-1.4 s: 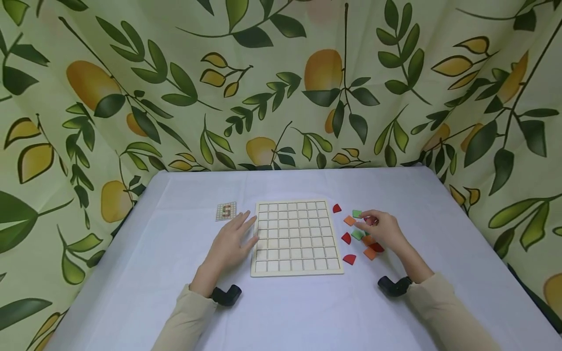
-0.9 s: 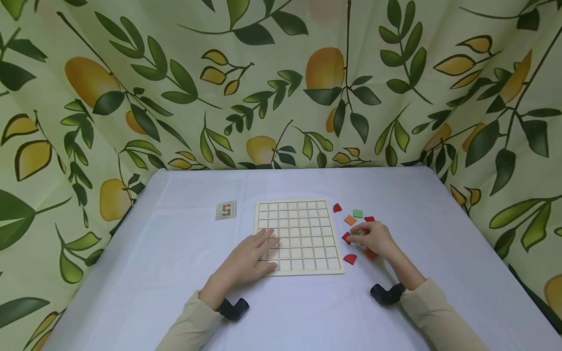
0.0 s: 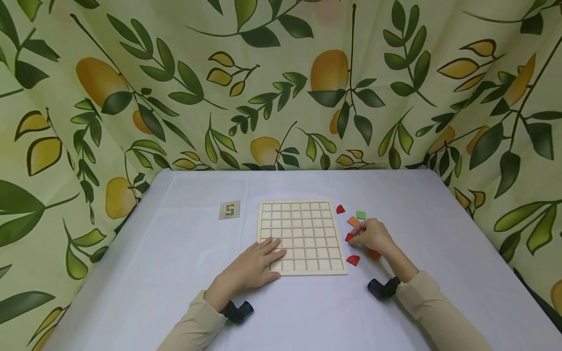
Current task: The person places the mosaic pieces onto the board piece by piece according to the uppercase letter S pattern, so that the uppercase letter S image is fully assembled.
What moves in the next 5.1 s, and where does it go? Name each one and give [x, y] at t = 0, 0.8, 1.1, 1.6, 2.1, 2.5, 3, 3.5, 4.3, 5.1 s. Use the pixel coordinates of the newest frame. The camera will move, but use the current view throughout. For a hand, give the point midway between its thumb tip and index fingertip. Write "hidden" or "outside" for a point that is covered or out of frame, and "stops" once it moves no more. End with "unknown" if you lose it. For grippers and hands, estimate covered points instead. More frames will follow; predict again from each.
red quarter-circle tile: [350, 237] [342, 222] [333, 219] [319, 215] [314, 213] [310, 213] [306, 213] stops
right hand: [354, 242] [346, 226] [337, 222] [323, 218] [317, 216] [313, 215] [309, 215] [307, 216] [310, 217] [324, 214]

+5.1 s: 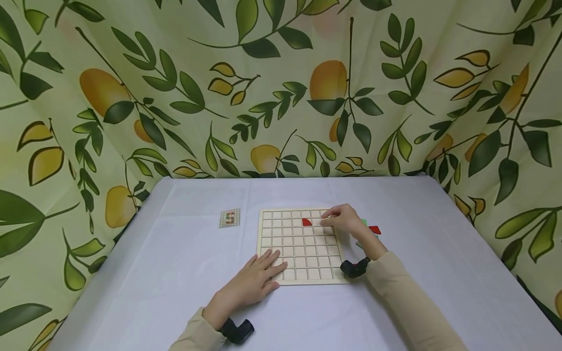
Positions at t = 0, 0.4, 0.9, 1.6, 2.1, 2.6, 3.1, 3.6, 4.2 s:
orange square tile: [355, 229] [355, 229] [355, 229] [354, 229] [353, 228] [340, 223] [326, 221] [314, 220] [304, 223]
right hand: [325, 222] [339, 225] [354, 227] [361, 233] [360, 231] [346, 225] [331, 224] [319, 222] [309, 224]

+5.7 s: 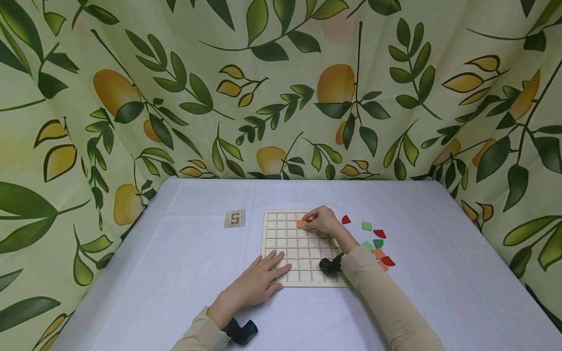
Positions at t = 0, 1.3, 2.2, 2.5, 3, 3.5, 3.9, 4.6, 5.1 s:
right hand: [306, 225] [333, 220] [348, 218] stops

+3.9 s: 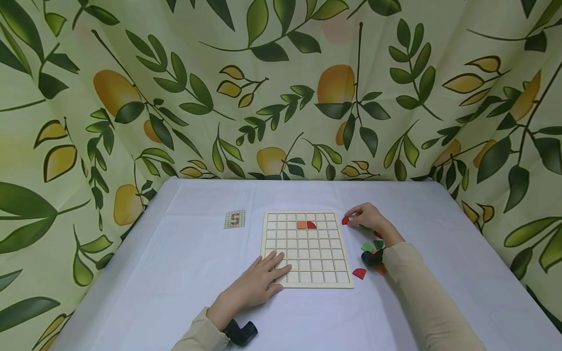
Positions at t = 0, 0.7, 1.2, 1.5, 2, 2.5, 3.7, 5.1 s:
red quarter-circle tile: [345, 220] [345, 220] [343, 219] [341, 218] [335, 215] [327, 215] [311, 217] [295, 221]
right hand: [350, 222] [351, 221] [349, 220] [346, 219] [340, 218] [333, 218] [316, 220] [299, 223]

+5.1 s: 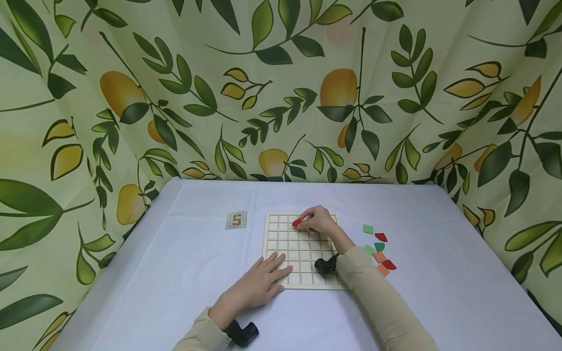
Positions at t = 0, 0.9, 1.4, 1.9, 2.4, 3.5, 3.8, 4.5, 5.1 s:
right hand: [300, 225] [297, 228] [297, 228] [298, 228] [301, 227] [326, 228] [332, 229] [353, 227] [369, 226]

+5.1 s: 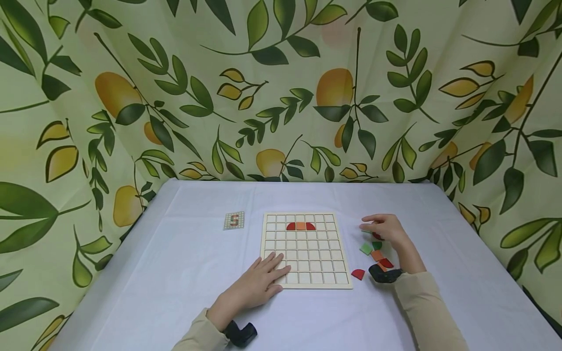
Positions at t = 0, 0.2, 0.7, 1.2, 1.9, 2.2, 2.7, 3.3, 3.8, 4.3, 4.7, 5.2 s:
light green square tile: [364, 227] [366, 228] [366, 227] [365, 227] [365, 227] [363, 226] [359, 223] [346, 222] [338, 222] [333, 223] [325, 225] [317, 227]
right hand: [366, 225] [369, 226] [374, 229] [374, 230] [373, 230] [372, 229] [366, 226] [354, 225] [345, 225] [339, 226] [331, 227] [321, 230]

